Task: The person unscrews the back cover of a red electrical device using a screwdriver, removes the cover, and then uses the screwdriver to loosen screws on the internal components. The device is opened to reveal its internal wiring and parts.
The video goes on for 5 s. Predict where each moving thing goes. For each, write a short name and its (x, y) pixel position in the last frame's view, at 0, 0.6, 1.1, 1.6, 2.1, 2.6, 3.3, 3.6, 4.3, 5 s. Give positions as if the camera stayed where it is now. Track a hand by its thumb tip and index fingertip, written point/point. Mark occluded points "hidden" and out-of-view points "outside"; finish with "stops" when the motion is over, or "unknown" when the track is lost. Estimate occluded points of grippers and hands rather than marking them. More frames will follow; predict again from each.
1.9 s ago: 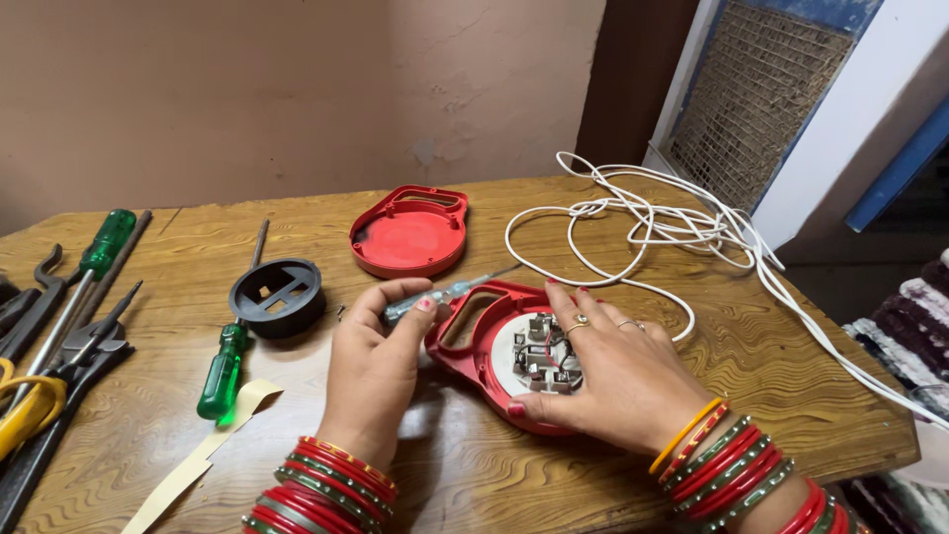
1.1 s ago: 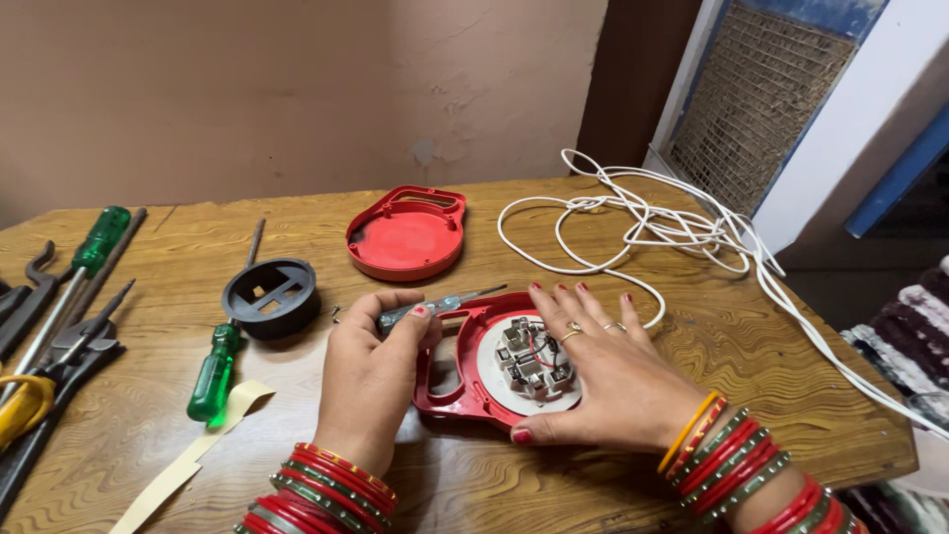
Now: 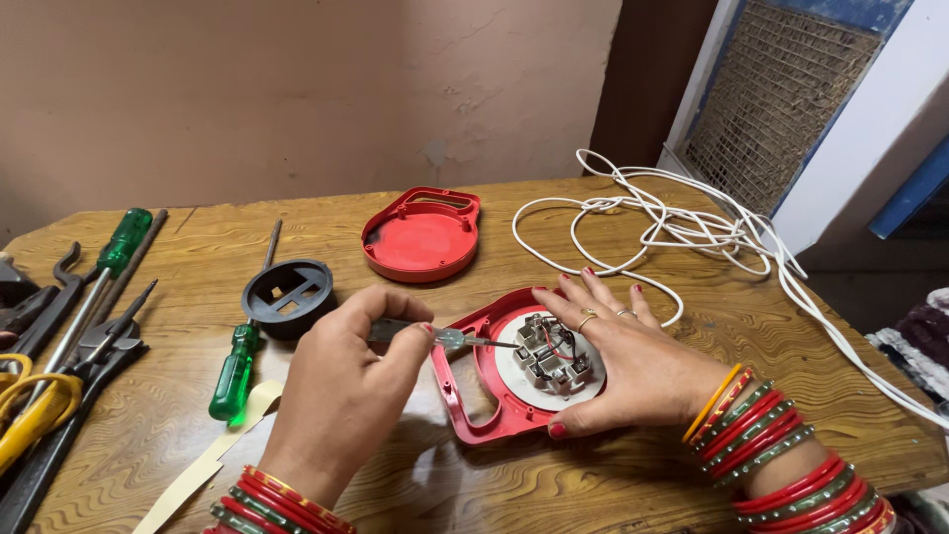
clear blue tester screwdriver: (442, 338) (451, 343) (455, 345) (456, 359) (451, 365) (450, 367) (450, 364) (451, 363) (427, 333) (426, 301)
left hand: (420, 329)/(418, 323) (439, 335)/(433, 320) (441, 346)/(440, 323) (439, 370)/(441, 341) (423, 377)/(430, 353) (429, 378)/(429, 353) (433, 379)/(430, 356) (435, 376)/(430, 355) (397, 343)/(401, 329) (399, 309)/(402, 298)
right hand: (559, 434)/(539, 289) (550, 417)/(537, 298) (549, 418)/(538, 297) (549, 419)/(537, 297) (548, 420)/(537, 297) (549, 418)/(538, 302) (548, 416)/(535, 298) (549, 413)/(538, 297) (564, 340)/(556, 312) (559, 358)/(574, 349)

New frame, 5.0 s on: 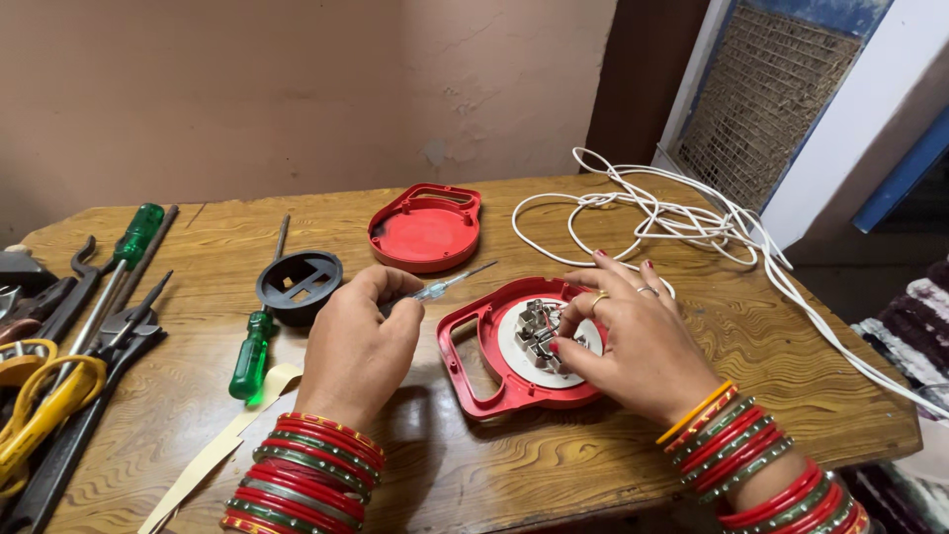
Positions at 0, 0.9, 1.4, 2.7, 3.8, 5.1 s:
clear blue tester screwdriver: (432, 291) (444, 293) (443, 293) (442, 300) (457, 330) (463, 328)
left hand: (406, 298)/(408, 288) (417, 303)/(418, 293) (418, 304)/(420, 294) (419, 310)/(417, 295) (442, 332)/(439, 324) (443, 334)/(444, 318)
right hand: (559, 345)/(572, 337) (560, 354)/(567, 348) (556, 349)/(563, 345) (547, 319)/(533, 314) (562, 316)/(551, 314) (575, 338)/(573, 333)

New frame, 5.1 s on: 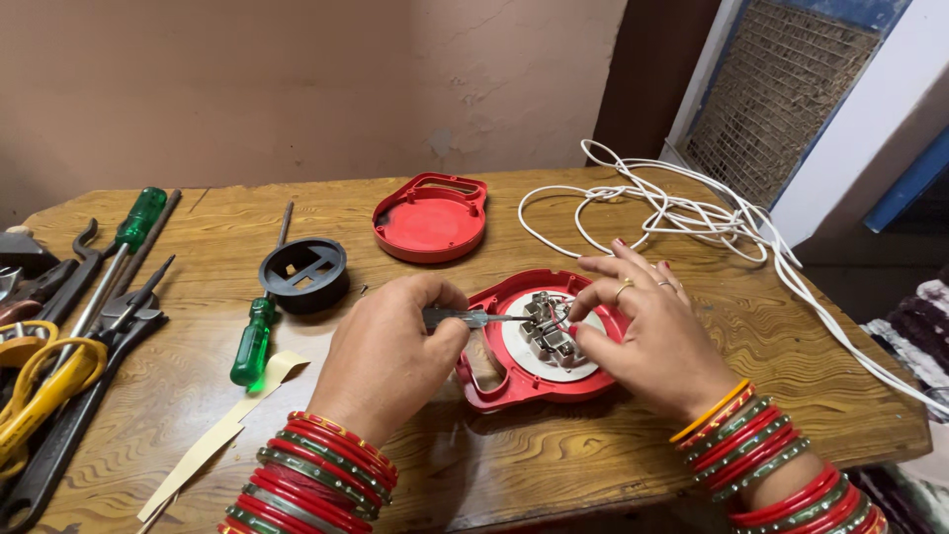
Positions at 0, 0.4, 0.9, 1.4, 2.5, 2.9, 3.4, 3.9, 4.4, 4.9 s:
clear blue tester screwdriver: (472, 317) (462, 316) (520, 349) (513, 345) (484, 348) (480, 345) (479, 337) (470, 316) (454, 232) (504, 215)
small metal contact clip: hidden hidden hidden hidden hidden (588, 340) (591, 347) (609, 341) (591, 271) (596, 258)
left hand: (452, 323)/(453, 307) (451, 318)/(441, 296) (524, 357)/(498, 345) (508, 353)/(492, 336) (466, 354)/(466, 340) (458, 355)/(459, 334) (457, 347)/(460, 328) (453, 327)/(456, 314) (438, 250)/(456, 252) (546, 242)/(538, 248)
right hand: (583, 330)/(581, 325) (597, 337)/(590, 334) (597, 336)/(588, 334) (592, 339)/(584, 336) (572, 363)/(580, 342) (592, 360)/(595, 336) (597, 366)/(598, 345) (613, 360)/(614, 339) (592, 287)/(598, 265) (602, 272)/(602, 247)

